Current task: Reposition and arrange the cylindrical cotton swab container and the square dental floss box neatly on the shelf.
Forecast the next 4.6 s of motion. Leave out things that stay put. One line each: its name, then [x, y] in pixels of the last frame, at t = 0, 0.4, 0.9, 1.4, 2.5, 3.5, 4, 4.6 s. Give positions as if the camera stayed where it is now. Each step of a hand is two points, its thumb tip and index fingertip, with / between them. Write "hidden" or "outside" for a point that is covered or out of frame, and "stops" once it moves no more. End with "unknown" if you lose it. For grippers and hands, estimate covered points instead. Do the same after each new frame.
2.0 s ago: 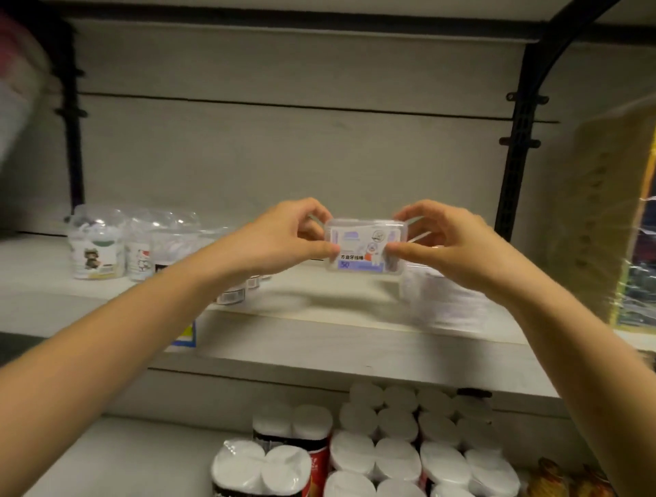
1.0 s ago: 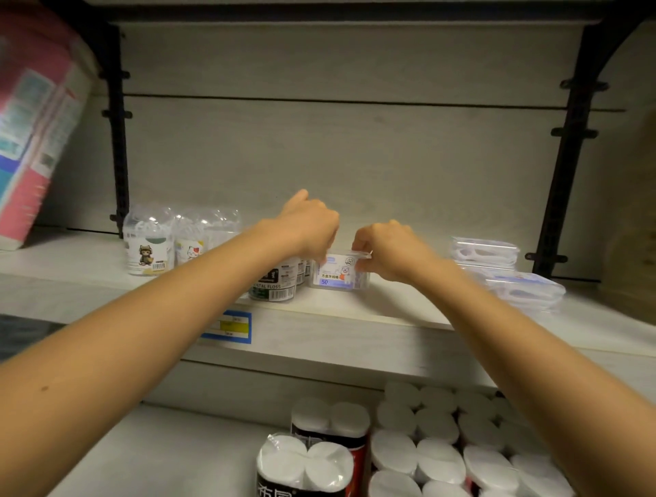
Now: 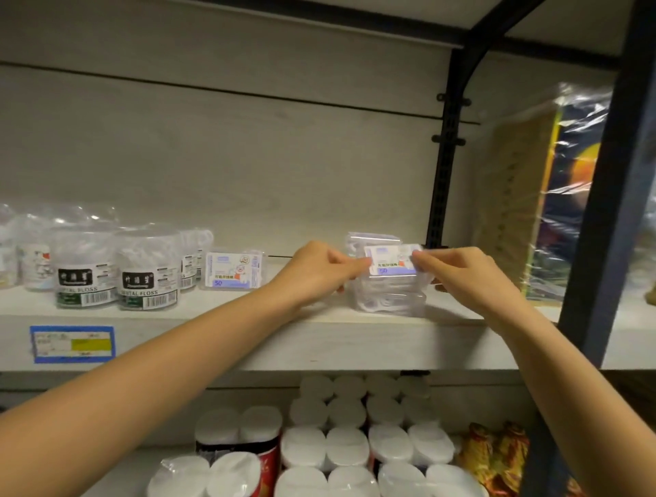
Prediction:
square dental floss box: [234, 271] [234, 271] [234, 271] [233, 269] [249, 276] [249, 276] hidden hidden
square dental floss box: [393, 261] [351, 260] [278, 276] [299, 276] stops
square dental floss box: [371, 241] [371, 241] [371, 241] [371, 241] [371, 241] [345, 234] [220, 282] [219, 273]
left hand: [371, 256]/[362, 278] [324, 255]/[322, 234] [272, 250]/[277, 246] [237, 253]/[248, 256] [326, 217]/[325, 226] [314, 226]/[313, 217] [229, 255]/[236, 244] [247, 250]/[248, 246]
right hand: [411, 250]/[409, 270] [376, 259]/[379, 235] [303, 263]/[309, 249] [322, 264]/[320, 242] [404, 208]/[410, 225] [362, 238]/[365, 224] [252, 281]/[261, 255] [306, 249]/[309, 229]

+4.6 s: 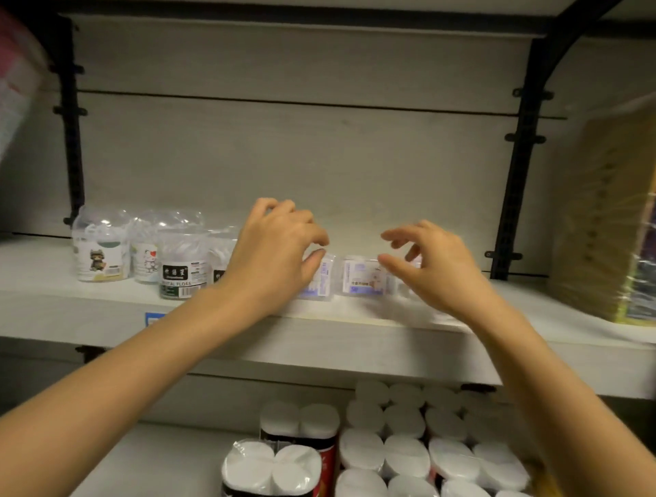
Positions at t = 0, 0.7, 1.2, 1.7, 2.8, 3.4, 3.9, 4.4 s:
square dental floss box: [464, 300] [466, 293] [439, 278] [373, 287] stops
square dental floss box: [443, 270] [443, 270] hidden hidden [440, 268] [420, 252] [326, 270] [327, 252]
left hand: [320, 253]/[320, 250] [435, 288]/[436, 283] [401, 275]/[398, 254] [339, 274]/[345, 257] [387, 239]/[382, 235] [399, 229]/[407, 231] [313, 249]/[321, 234] [317, 250]/[308, 219]
right hand: [377, 254]/[377, 233] [485, 287]/[478, 287] [465, 281]/[462, 254] [394, 284]/[397, 264] [450, 285]/[438, 264] [430, 281]/[435, 216] [347, 263]/[345, 239] [327, 259]/[320, 225]

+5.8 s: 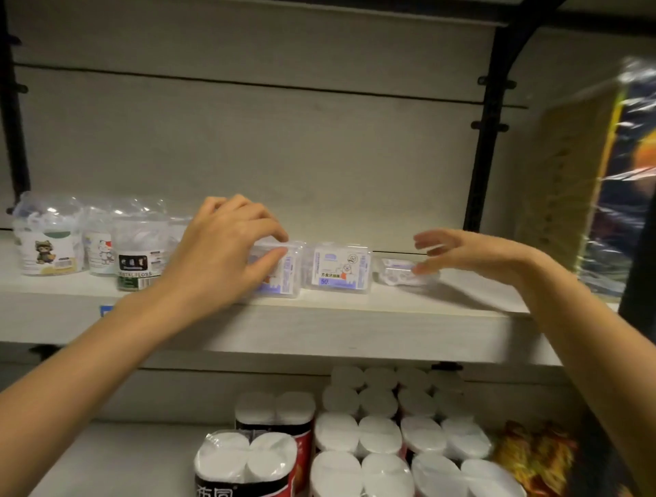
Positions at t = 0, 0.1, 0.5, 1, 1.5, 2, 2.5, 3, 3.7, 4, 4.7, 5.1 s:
square dental floss box: [277, 270] [279, 270] [272, 270] [263, 269] [263, 269] [263, 269] [263, 269] [263, 269] [262, 269] [267, 273] [276, 278] [276, 278]
square dental floss box: [406, 273] [406, 273] [422, 240] [368, 255] [343, 274] [346, 275] [351, 280] [359, 288] stops
left hand: [288, 248]/[282, 246] [300, 247]/[292, 248] [357, 229]/[361, 213] [342, 233]/[341, 219] [270, 228]/[281, 223] [331, 278]/[329, 228] [326, 283]/[336, 261] [291, 252]/[308, 215] unknown
right hand: [410, 272]/[408, 243] [410, 290]/[408, 261] [421, 268]/[430, 212] [380, 249]/[380, 223] [354, 271]/[359, 249] [373, 283]/[359, 236] [378, 296]/[361, 247] [373, 241]/[364, 213] [283, 265]/[289, 241] [287, 267]/[290, 250] [215, 206]/[224, 192] [158, 228]/[175, 220]

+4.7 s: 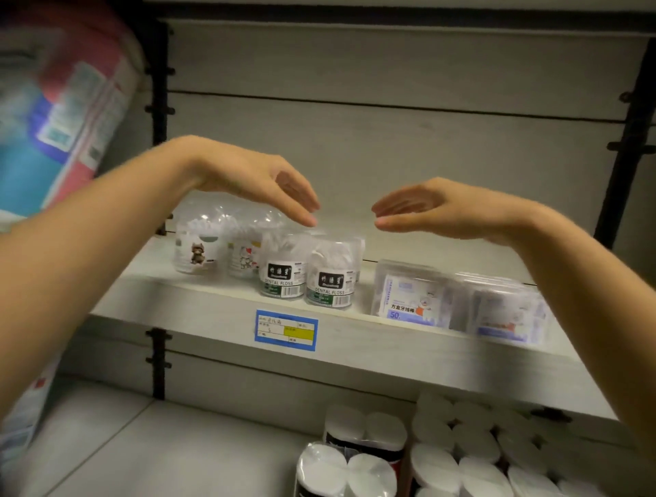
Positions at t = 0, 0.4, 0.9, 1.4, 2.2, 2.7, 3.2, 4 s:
round floss jar with black label: hidden hidden [338, 239] [343, 237] [353, 242] hidden hidden hidden
left hand: [317, 226]/[327, 213] [284, 242]/[302, 233] [294, 209]/[301, 218] [303, 198]/[312, 216] [327, 204]/[313, 230] [281, 173]/[285, 189] [208, 218]/[230, 204] [208, 181]/[229, 181]
right hand: [375, 226]/[366, 210] [312, 242]/[316, 234] [317, 180]/[325, 210] [331, 171]/[335, 215] [332, 188]/[341, 230] [312, 176]/[317, 206] [233, 228]/[249, 210] [238, 185]/[254, 190]

